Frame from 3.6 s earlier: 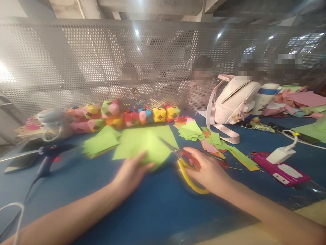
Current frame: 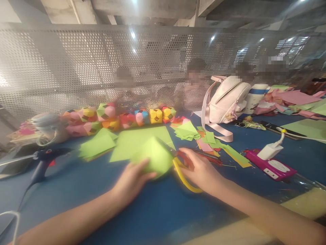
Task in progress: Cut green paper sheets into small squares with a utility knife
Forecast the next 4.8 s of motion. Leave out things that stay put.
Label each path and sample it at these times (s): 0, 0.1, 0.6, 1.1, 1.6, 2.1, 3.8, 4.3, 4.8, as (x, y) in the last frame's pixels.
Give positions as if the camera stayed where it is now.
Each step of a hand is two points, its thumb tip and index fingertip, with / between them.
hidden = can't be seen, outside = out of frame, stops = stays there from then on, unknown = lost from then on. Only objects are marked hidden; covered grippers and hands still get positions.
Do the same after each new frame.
yellow and red scissors: (180, 161) (180, 161) (185, 157) (199, 147) (205, 146) (211, 149) (221, 151) stops
small green paper square: (154, 157) (154, 157) (156, 156) (152, 154) (150, 154) (150, 153) (100, 143) (97, 146) (97, 146)
large green paper sheet: (137, 140) (137, 140) (137, 140) (137, 140) (137, 140) (137, 140) (137, 140) (137, 140) (148, 148)
left hand: (152, 162)/(151, 157) (152, 161)/(151, 157) (150, 163)/(149, 159) (143, 159)/(142, 158) (144, 161)/(143, 157) (145, 160)/(144, 156) (101, 138)/(98, 137) (122, 145)/(120, 146) unknown
right hand: (176, 165)/(177, 152) (176, 166)/(177, 152) (182, 160)/(183, 148) (196, 149)/(197, 141) (205, 148)/(206, 142) (209, 147)/(210, 149) (185, 158)/(185, 162) (190, 153)/(185, 154) (169, 163)/(166, 152)

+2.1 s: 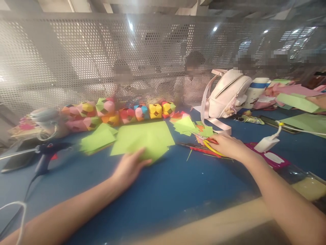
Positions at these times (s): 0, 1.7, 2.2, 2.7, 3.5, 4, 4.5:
yellow and red scissors: (209, 142) (219, 144) stops
small green paper square: (149, 146) (100, 137) (97, 140) stops
large green paper sheet: (140, 133) (140, 133) (140, 133) (143, 134) (152, 139) (146, 165) (148, 169)
left hand: (145, 153)/(143, 149) (101, 133)/(98, 132) (122, 140)/(120, 141) unknown
right hand: (207, 141)/(208, 143) (184, 152)/(183, 155) (188, 147)/(184, 148) (168, 157)/(165, 146) (181, 155)/(183, 153) unknown

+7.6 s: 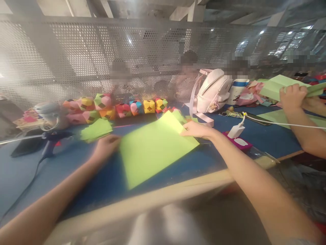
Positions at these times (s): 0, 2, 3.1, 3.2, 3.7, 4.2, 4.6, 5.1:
large green paper sheet: (155, 146) (159, 153) (164, 153) stops
right hand: (180, 135)/(187, 134) (129, 134)/(127, 135) (158, 145)/(158, 147) (159, 146)/(158, 148) (165, 151)/(168, 156) (166, 154)/(169, 161) (170, 156)/(173, 162) (170, 158)/(174, 165)

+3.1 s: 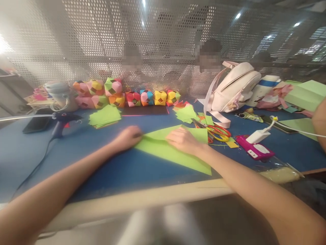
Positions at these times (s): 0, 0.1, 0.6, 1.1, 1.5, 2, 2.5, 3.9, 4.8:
left hand: (141, 137)/(141, 139) (140, 139)/(141, 139) (135, 140)/(132, 142) (134, 140)/(136, 140) (135, 142)/(138, 142) (134, 143)/(136, 143) stops
right hand: (168, 139)/(167, 141) (169, 140)/(168, 143) (175, 146)/(178, 152) (177, 150)/(179, 157) (180, 152)/(183, 159) (181, 154)/(184, 162) (182, 157)/(186, 165) (183, 159)/(188, 167) (182, 161)/(188, 168)

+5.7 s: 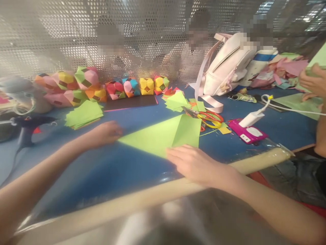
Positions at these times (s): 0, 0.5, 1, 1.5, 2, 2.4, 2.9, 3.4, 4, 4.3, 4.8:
large green paper sheet: (162, 136) (166, 134) (167, 136) (169, 137) (167, 137) (165, 137) (164, 137) (166, 137) (165, 136) (166, 136) (170, 135)
left hand: (120, 135)/(120, 136) (152, 157)/(152, 158) (122, 140)/(121, 144) (131, 148)/(134, 150) (131, 144)/(130, 147) (137, 153)/(131, 153) (142, 159)/(135, 155) (139, 151)/(134, 149) (159, 151)/(139, 147) (162, 150)/(141, 145) (157, 150)/(140, 145)
right hand: (179, 161)/(168, 160) (177, 162)/(169, 159) (179, 162)/(167, 160) (180, 162)/(168, 161) (179, 161)/(169, 161) (180, 160)/(167, 160) (180, 159)/(167, 159) (180, 159)/(169, 161) (178, 159)/(168, 160) (177, 159)/(173, 161) (141, 140)/(136, 136)

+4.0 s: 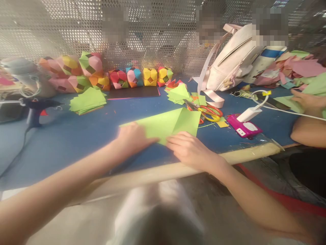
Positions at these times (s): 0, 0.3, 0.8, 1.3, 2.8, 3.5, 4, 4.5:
large green paper sheet: (165, 125) (165, 125) (169, 125) (165, 130) (168, 131) (170, 129) (143, 67) (149, 119)
left hand: (158, 139)/(140, 135) (160, 138)/(141, 133) (156, 138)/(140, 133) (158, 138)/(136, 134) (158, 139)/(137, 135) (165, 144)/(158, 142) (141, 116)/(140, 113) (131, 119)/(130, 111)
right hand: (175, 146)/(166, 148) (174, 147)/(170, 149) (141, 128)/(137, 124) (168, 121)/(173, 112) (173, 117)/(170, 111) (179, 114)/(179, 115) (173, 86)/(170, 91) (143, 137)/(140, 142)

